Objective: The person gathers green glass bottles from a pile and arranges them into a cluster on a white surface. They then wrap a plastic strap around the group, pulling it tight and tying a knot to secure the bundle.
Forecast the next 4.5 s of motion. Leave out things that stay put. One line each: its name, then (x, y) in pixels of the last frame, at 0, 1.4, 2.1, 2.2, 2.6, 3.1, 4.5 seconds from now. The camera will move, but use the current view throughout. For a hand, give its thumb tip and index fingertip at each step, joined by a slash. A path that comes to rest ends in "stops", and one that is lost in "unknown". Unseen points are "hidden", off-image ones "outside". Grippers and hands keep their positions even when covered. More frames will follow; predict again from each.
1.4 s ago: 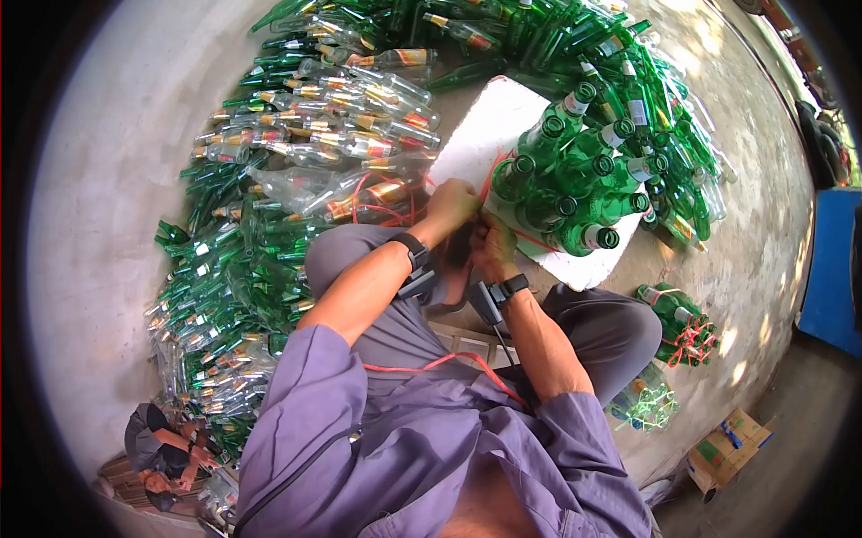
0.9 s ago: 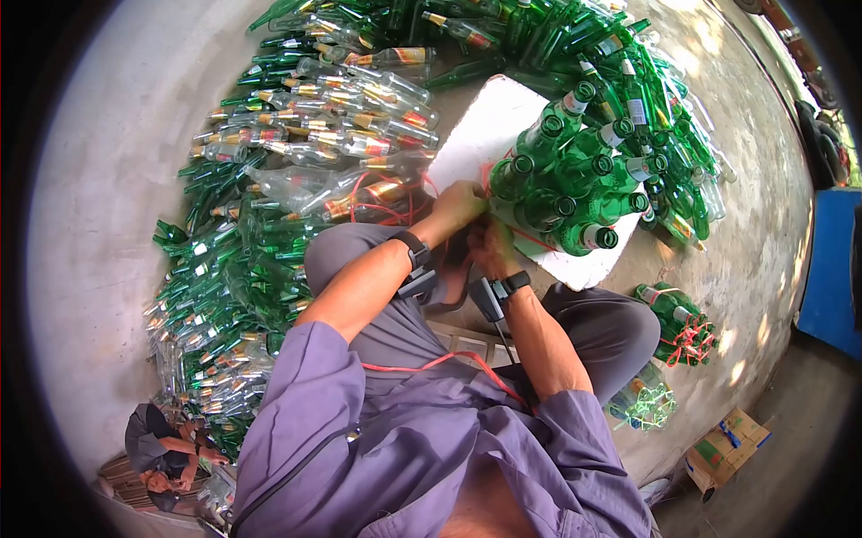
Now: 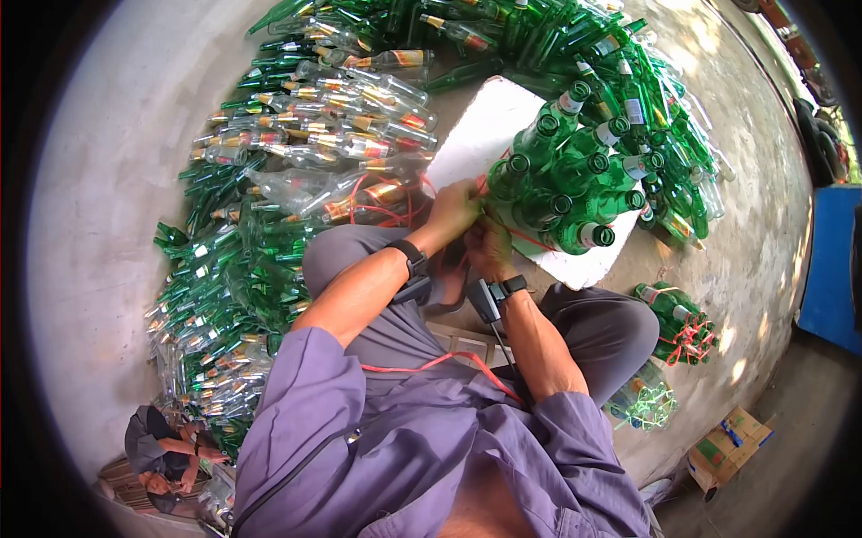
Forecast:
red plastic strap: (482, 199) (475, 195) (478, 197) (481, 198) (474, 193) (476, 194) (497, 218)
left hand: (481, 199)/(475, 198) (470, 187)/(475, 190) (478, 191)/(478, 179) (483, 193)/(482, 178) (470, 185)/(469, 186) (463, 161)/(466, 164) (464, 167)/(468, 169)
right hand: (477, 213)/(481, 198) (481, 204)/(474, 200) (478, 208)/(474, 206) (480, 208)/(477, 208) (478, 206)/(473, 205) (484, 205)/(478, 208) (513, 227)/(517, 237)

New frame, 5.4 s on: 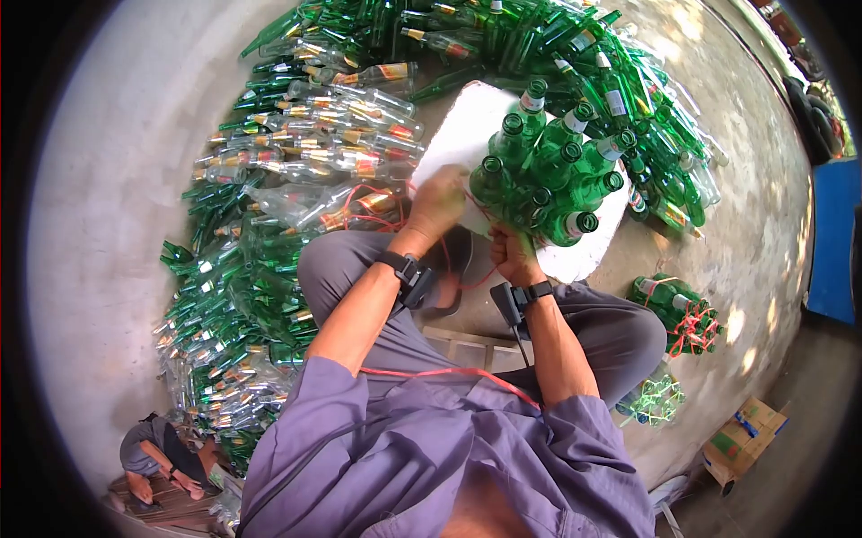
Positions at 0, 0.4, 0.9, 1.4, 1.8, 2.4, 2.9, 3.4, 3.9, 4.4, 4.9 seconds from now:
red plastic strap: (480, 208) (491, 222) (484, 216) (488, 219) (485, 218) (492, 219) stops
left hand: (455, 185)/(457, 160) (468, 197)/(465, 156) (470, 200)/(469, 198) (470, 200)/(471, 202) (469, 200)/(468, 201) (473, 204)/(472, 205) (474, 203)/(477, 201) (476, 201)/(483, 195) (476, 192)/(481, 192) (475, 187)/(479, 189) (476, 195)/(475, 197)
right hand: (494, 224)/(499, 234) (494, 224)/(499, 233) (496, 223)/(498, 233) (496, 227)/(502, 235) (497, 228)/(502, 234) (503, 230)/(509, 234) (505, 228)/(511, 231) (508, 225)/(515, 227) (507, 224)/(514, 227) (508, 221)/(514, 227) (509, 226)/(508, 234)

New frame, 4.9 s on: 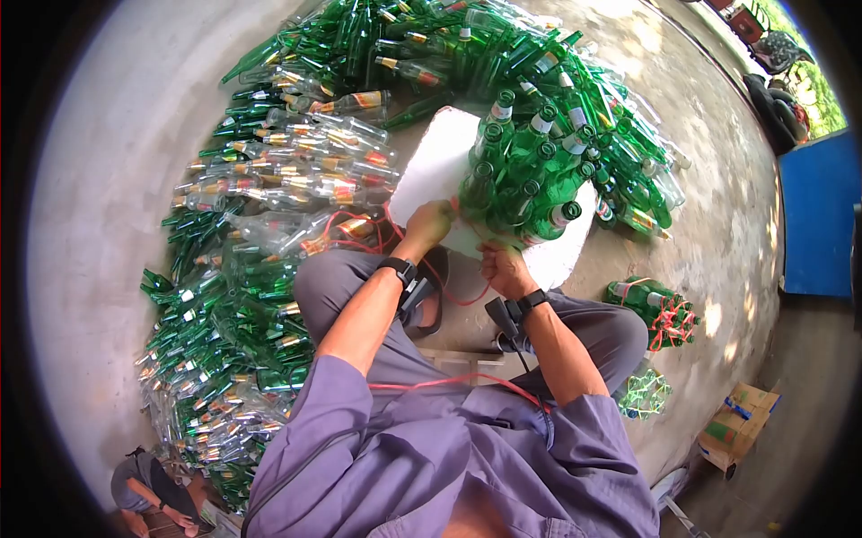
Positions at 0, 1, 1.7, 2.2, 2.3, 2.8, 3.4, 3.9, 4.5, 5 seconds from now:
left hand: (453, 213)/(452, 215) (461, 225)/(462, 228) (464, 221)/(462, 227) (462, 227)/(460, 222) (461, 228)/(461, 223) (463, 225)/(464, 228) (462, 222)/(462, 222) (462, 217)/(464, 218) (458, 216)/(458, 217) (460, 222)/(457, 216)
right hand: (485, 240)/(485, 248) (451, 257)/(448, 262) (458, 238)/(451, 239) (461, 240)/(454, 245) (462, 239)/(455, 244) (470, 228)/(465, 236) (479, 229)/(475, 226) (466, 223)/(467, 221) stops

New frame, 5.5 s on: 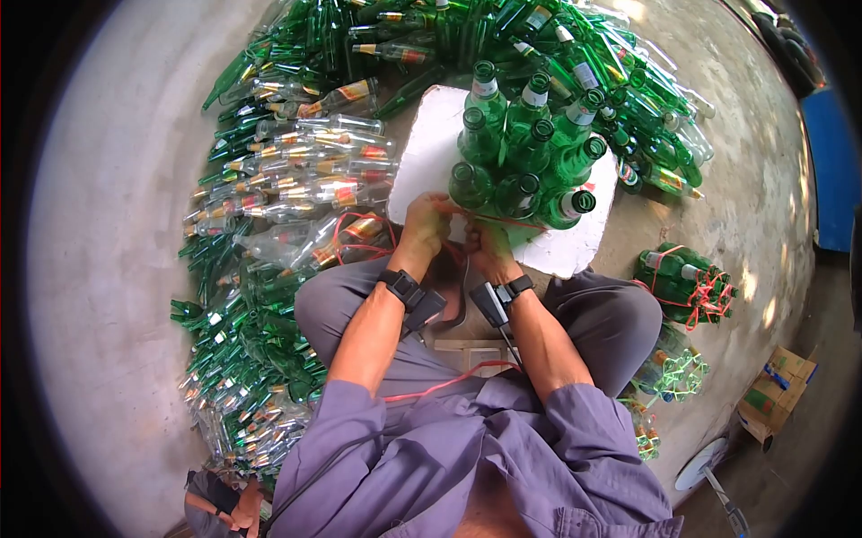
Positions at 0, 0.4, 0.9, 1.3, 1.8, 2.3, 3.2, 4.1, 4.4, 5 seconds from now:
red plastic strap: (466, 215) (466, 217) (457, 208) (442, 247) (438, 268) (431, 186) (445, 216) (473, 246) (477, 242) (437, 194)
left hand: (451, 203)/(452, 198) (443, 202)/(444, 193) (433, 203)/(430, 200) (433, 270)/(433, 263) (436, 320)/(449, 318) (451, 224)/(452, 214) (454, 257)/(450, 257) (467, 311)/(472, 303) (497, 304)/(501, 294) (427, 215)/(418, 219)
right hand: (470, 218)/(470, 215) (480, 212)/(478, 216) (476, 220)/(473, 223) (448, 226)/(439, 230) (429, 213)/(431, 222) (434, 170)/(428, 163) (455, 189)/(460, 166) (458, 186)/(460, 164) (459, 186)/(462, 165) (458, 198)/(468, 181)

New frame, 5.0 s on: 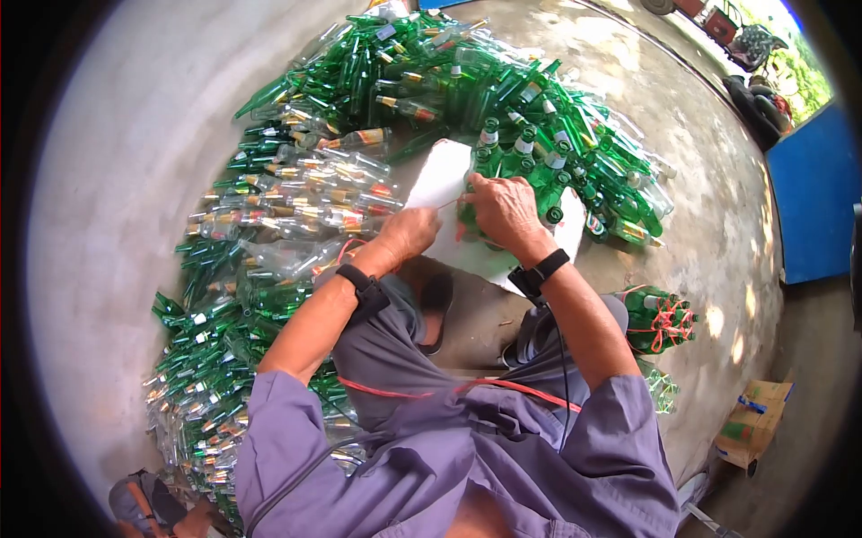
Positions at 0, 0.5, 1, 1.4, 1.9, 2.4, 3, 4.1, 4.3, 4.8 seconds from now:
red plastic strap: (451, 204) (454, 236) (469, 240) (470, 245) (478, 242) (473, 261) (460, 229) (558, 234) (558, 233) (549, 238)
left hand: (440, 222)/(430, 226) (440, 255)/(436, 268) (464, 268)/(459, 288) (464, 265)/(463, 284) (475, 274)/(479, 282) (432, 264)/(431, 272) (337, 187)/(320, 193) (553, 136)/(542, 133) (542, 128)/(535, 129) (495, 123)/(495, 125)
right hand: (468, 205)/(476, 194) (480, 202)/(483, 198) (480, 201)/(483, 198) (490, 259)/(477, 232) (470, 276)/(469, 248) (496, 269)/(491, 269) (518, 252)/(511, 264) (567, 231)/(552, 238) stops

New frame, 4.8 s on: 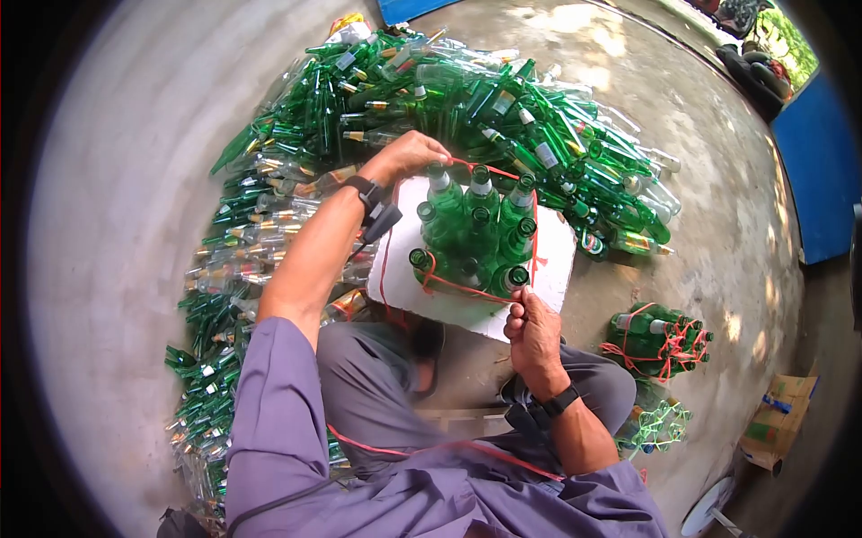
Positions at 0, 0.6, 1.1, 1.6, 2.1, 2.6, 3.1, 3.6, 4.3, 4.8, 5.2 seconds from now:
red plastic strap: (519, 293) (481, 291) (449, 285) (429, 290) (432, 284) (427, 283) (434, 278) (430, 274) (434, 275) (438, 277) (444, 278)
left hand: (447, 161)/(450, 161) (401, 245)/(400, 255) (420, 300)/(425, 313) (423, 311)/(428, 319) (419, 277)/(432, 286) (421, 280)/(433, 286) (426, 278)/(437, 287) stops
right hand: (529, 289)/(518, 297) (523, 288)/(513, 294) (453, 303)/(445, 310) (438, 297)/(431, 306) (431, 321)/(428, 330) (436, 325)/(434, 333) (437, 324)/(438, 341) (426, 319)/(428, 337) (433, 326)/(433, 340) stops

